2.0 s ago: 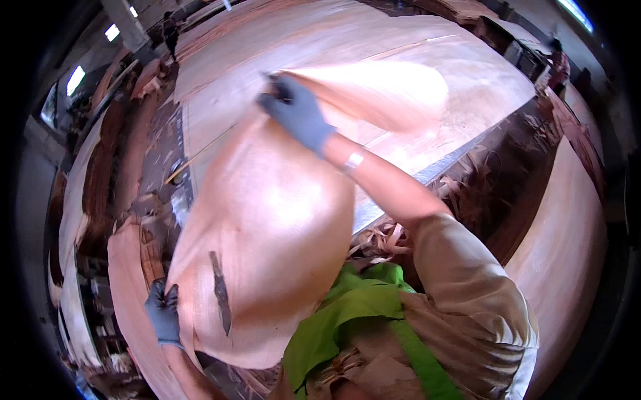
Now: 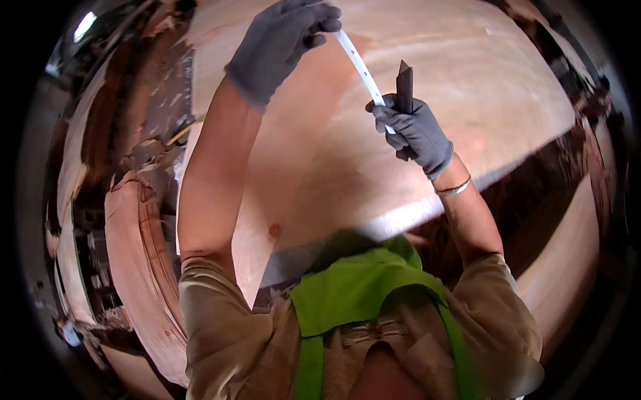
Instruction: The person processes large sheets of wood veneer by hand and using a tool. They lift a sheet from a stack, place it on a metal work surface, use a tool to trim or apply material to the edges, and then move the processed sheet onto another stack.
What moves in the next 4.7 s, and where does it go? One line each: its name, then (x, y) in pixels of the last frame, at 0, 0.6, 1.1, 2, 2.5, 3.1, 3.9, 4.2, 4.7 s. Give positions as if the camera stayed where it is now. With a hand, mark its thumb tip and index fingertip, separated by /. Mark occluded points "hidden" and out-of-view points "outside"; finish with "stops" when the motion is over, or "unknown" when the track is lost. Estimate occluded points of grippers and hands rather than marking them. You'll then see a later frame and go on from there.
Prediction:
dark utility knife: (405, 88) (390, 205) (388, 206) (497, 174) (496, 150) (442, 130) (458, 152) (466, 172) hidden
white tape strip: (362, 72) (367, 190) (371, 198) (361, 175) stops
white tape strip: hidden hidden hidden outside outside outside outside outside (354, 69)
left hand: (315, 8)/outside (355, 163)/(354, 151) (345, 187)/(363, 182) (447, 159)/(456, 152) (474, 151)/(484, 148) (423, 140)/(429, 122) outside outside (383, 64)/(391, 62)
right hand: (378, 109)/(377, 114) (377, 210)/(375, 214) (376, 210)/(374, 211) (487, 175)/(485, 175) (489, 151)/(486, 156) (440, 135)/(438, 133) (452, 159)/(455, 161) (459, 177)/(460, 181) (456, 166)/(466, 147)

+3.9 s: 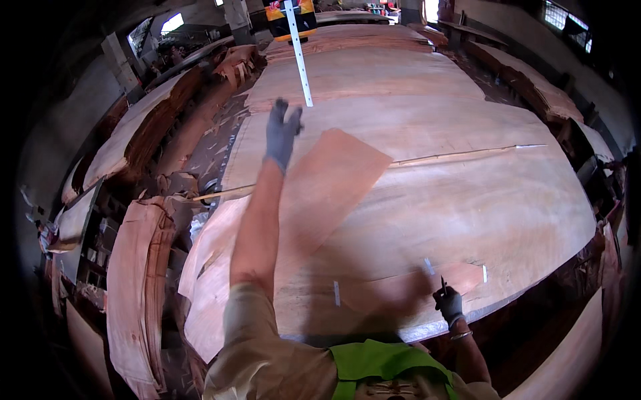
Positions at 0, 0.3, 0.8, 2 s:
dark utility knife: (444, 287) (446, 307) hidden (419, 333)
white tape strip: (298, 55) (295, 55) (366, 200) (405, 329)
left hand: (298, 110)/(284, 101) (290, 44)/(294, 42) (366, 206)/(377, 204) (410, 319)/(424, 313)
right hand: (435, 293)/(438, 295) (437, 312)/(437, 315) (416, 311)/(431, 294) (410, 331)/(407, 329)

